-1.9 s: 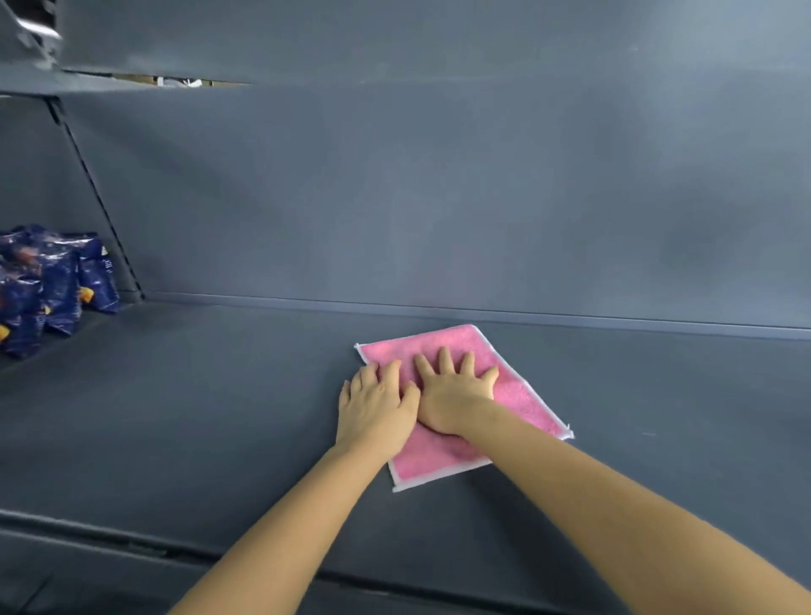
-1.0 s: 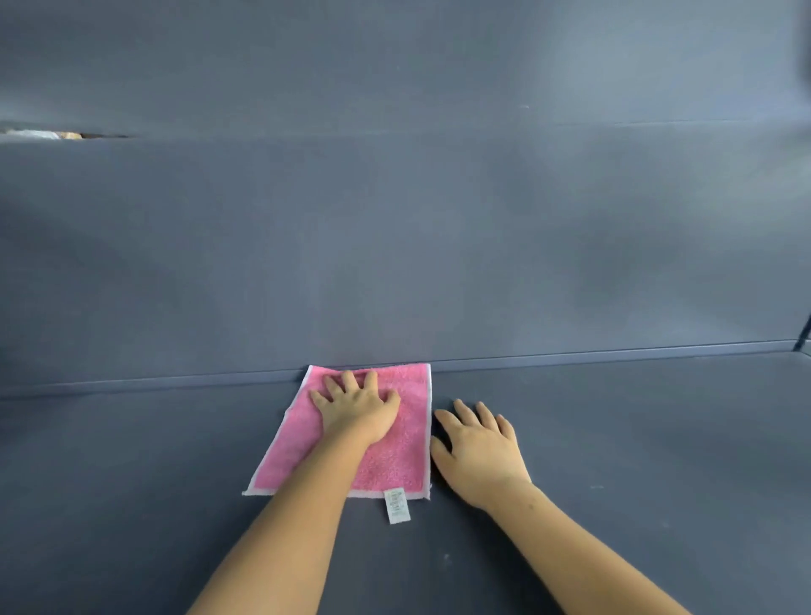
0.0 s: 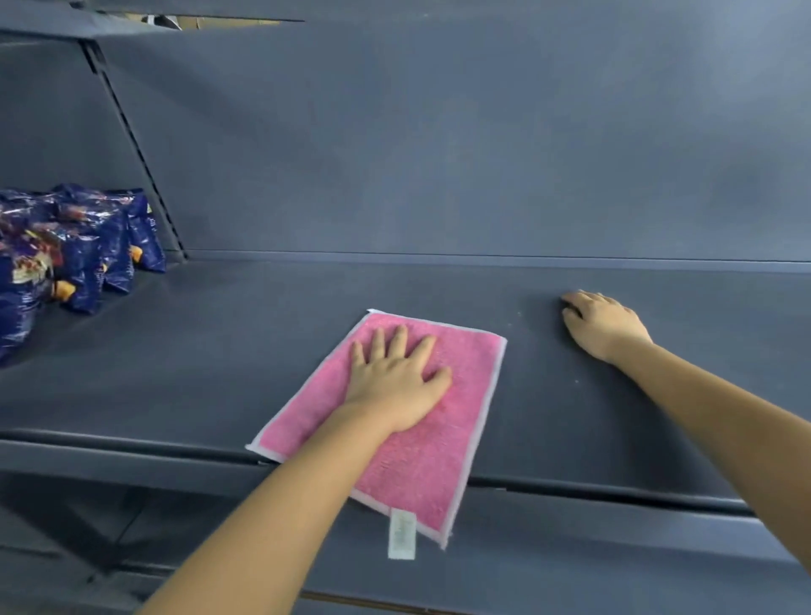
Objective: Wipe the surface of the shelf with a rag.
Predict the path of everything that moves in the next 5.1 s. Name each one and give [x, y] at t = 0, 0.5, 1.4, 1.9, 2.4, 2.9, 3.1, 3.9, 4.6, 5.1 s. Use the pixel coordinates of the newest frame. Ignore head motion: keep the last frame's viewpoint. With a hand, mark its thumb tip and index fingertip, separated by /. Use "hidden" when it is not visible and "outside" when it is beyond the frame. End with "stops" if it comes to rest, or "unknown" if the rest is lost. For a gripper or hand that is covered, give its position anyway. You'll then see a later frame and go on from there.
pink cleaning rag: [399, 416] [442, 372] [378, 316] [331, 302] [339, 356] [232, 412] [164, 394] [303, 321] [208, 299] [184, 333]
left hand: [444, 364]/[432, 326] [480, 327]/[459, 298] [411, 283]/[398, 264] [364, 272]/[347, 256] [376, 324]/[382, 296] [279, 365]/[285, 327] [216, 344]/[213, 312] [333, 288]/[330, 267] [242, 268]/[230, 254] [217, 296]/[206, 275]
right hand: [568, 308]/[563, 295] [562, 311]/[561, 294] [455, 293]/[461, 280] [407, 287]/[418, 279] [406, 296]/[419, 283] [408, 293]/[419, 281] [407, 294]/[418, 279] [408, 291]/[418, 280] [315, 279]/[327, 275] [310, 279]/[325, 276]

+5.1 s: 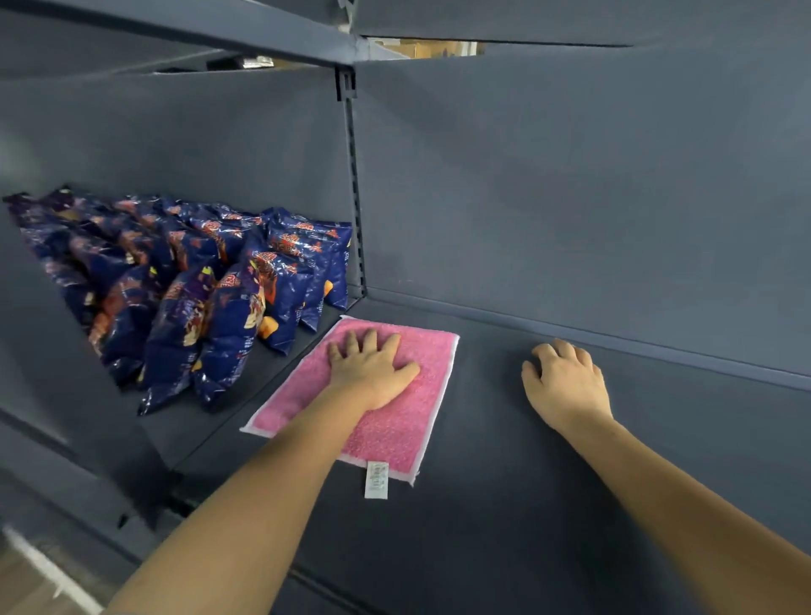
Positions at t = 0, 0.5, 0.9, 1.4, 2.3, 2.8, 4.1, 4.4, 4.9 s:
pink cleaning rag: [367, 393] [299, 490] [261, 518] [261, 518] [251, 504] [372, 570] outside outside outside
left hand: [413, 358]/[394, 326] [352, 429]/[325, 383] [280, 466]/[258, 415] [219, 536]/[242, 430] [223, 522]/[223, 479] [358, 606]/[349, 543] outside outside outside
right hand: [529, 361]/[537, 354] [527, 364]/[529, 359] [416, 411]/[402, 365] [217, 566]/[235, 439] [237, 524]/[248, 450] [378, 610]/[372, 511] outside outside outside

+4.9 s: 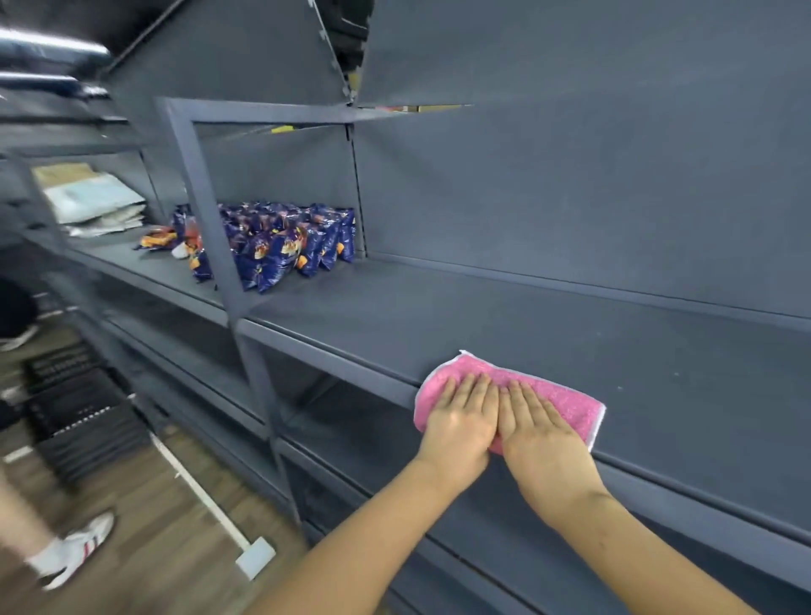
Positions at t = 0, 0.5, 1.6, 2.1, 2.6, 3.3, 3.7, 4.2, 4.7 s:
pink cleaning rag: [504, 406] [662, 465] outside outside outside outside outside outside outside
left hand: [478, 486]/[492, 432] [633, 529]/[655, 477] outside outside outside outside outside outside outside
right hand: [518, 469]/[510, 394] [719, 592]/[690, 492] outside outside outside outside unknown

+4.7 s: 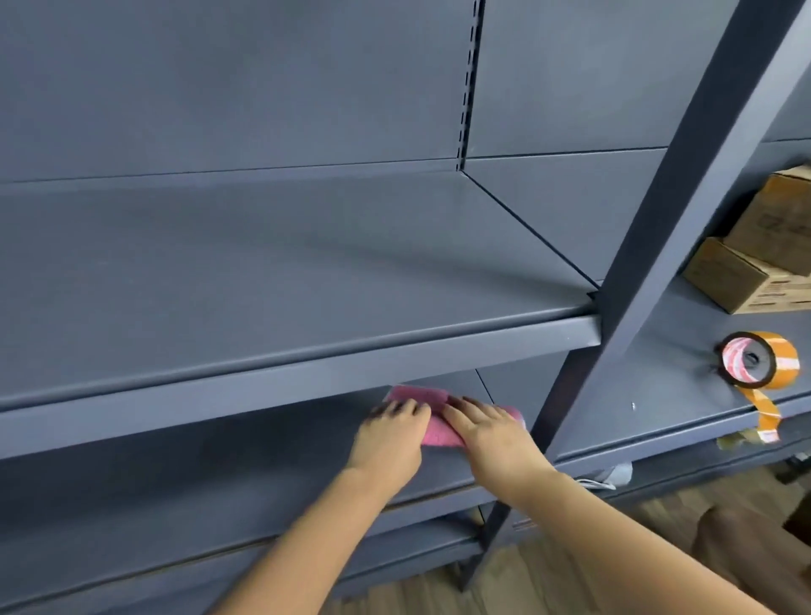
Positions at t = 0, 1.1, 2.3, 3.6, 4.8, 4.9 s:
pink cleaning rag: [446, 418] [420, 415] [418, 391] [291, 440] [206, 397] [184, 433]
left hand: [400, 424]/[420, 403] [278, 440]/[259, 410] [277, 442]/[256, 409] [264, 440]/[229, 403] [149, 442]/[111, 417] [146, 442]/[111, 417]
right hand: [469, 436]/[434, 391] [387, 417]/[383, 388] [389, 390]/[386, 366] [255, 466]/[244, 431] [167, 412]/[172, 385] [146, 455]/[144, 421]

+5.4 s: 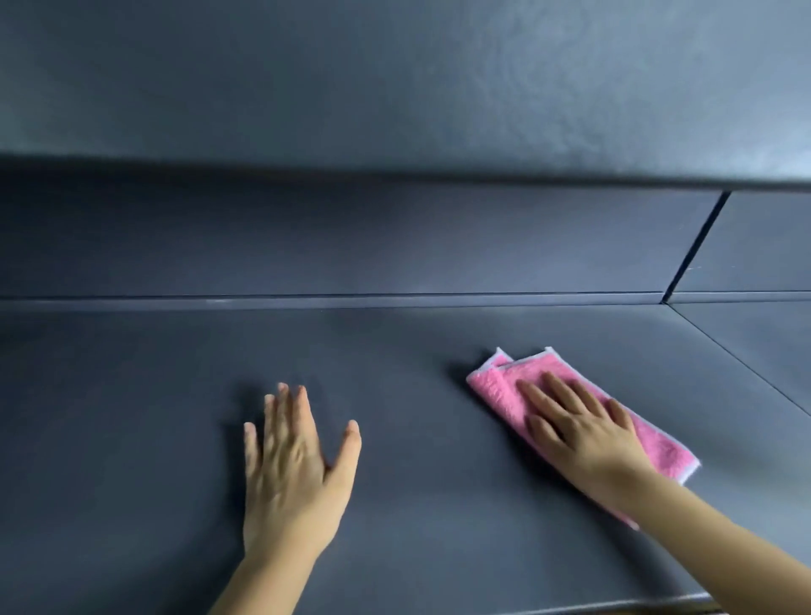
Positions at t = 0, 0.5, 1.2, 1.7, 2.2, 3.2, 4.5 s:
pink cleaning rag: [580, 429] [443, 489] [527, 525] [397, 403] [326, 337] outside [229, 495]
left hand: [340, 407]/[282, 369] [334, 410]/[288, 371] [172, 423]/[120, 387] [172, 425]/[123, 386] [171, 423]/[121, 383] [165, 522]/[201, 470] [257, 458]/[251, 398]
right hand: [526, 414]/[518, 370] [381, 495]/[370, 433] [487, 513]/[466, 433] [347, 400]/[345, 361] [289, 340]/[298, 316] [194, 498]/[169, 513] [304, 462]/[304, 419]

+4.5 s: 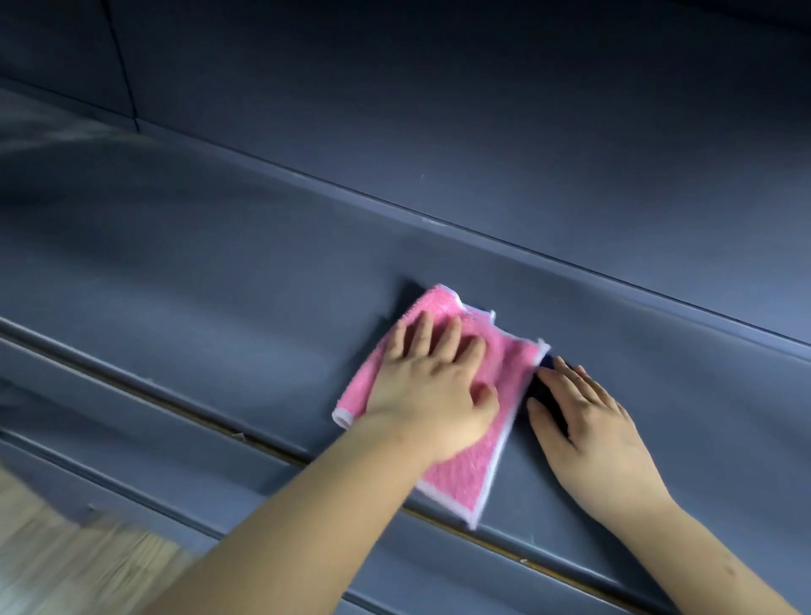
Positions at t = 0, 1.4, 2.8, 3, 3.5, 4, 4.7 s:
pink cleaning rag: [440, 396] [289, 286] [235, 314] [234, 315] [257, 284] [361, 308] [289, 237]
left hand: [484, 374]/[478, 318] [331, 266]/[322, 233] [279, 292]/[283, 252] [277, 294]/[280, 251] [302, 273]/[312, 234] [387, 296]/[409, 270] [313, 228]/[317, 206]
right hand: [528, 397]/[523, 358] [521, 389]/[522, 342] [368, 320]/[385, 300] [366, 321]/[383, 298] [376, 317]/[394, 291] [394, 313]/[416, 285] [389, 321]/[413, 300]

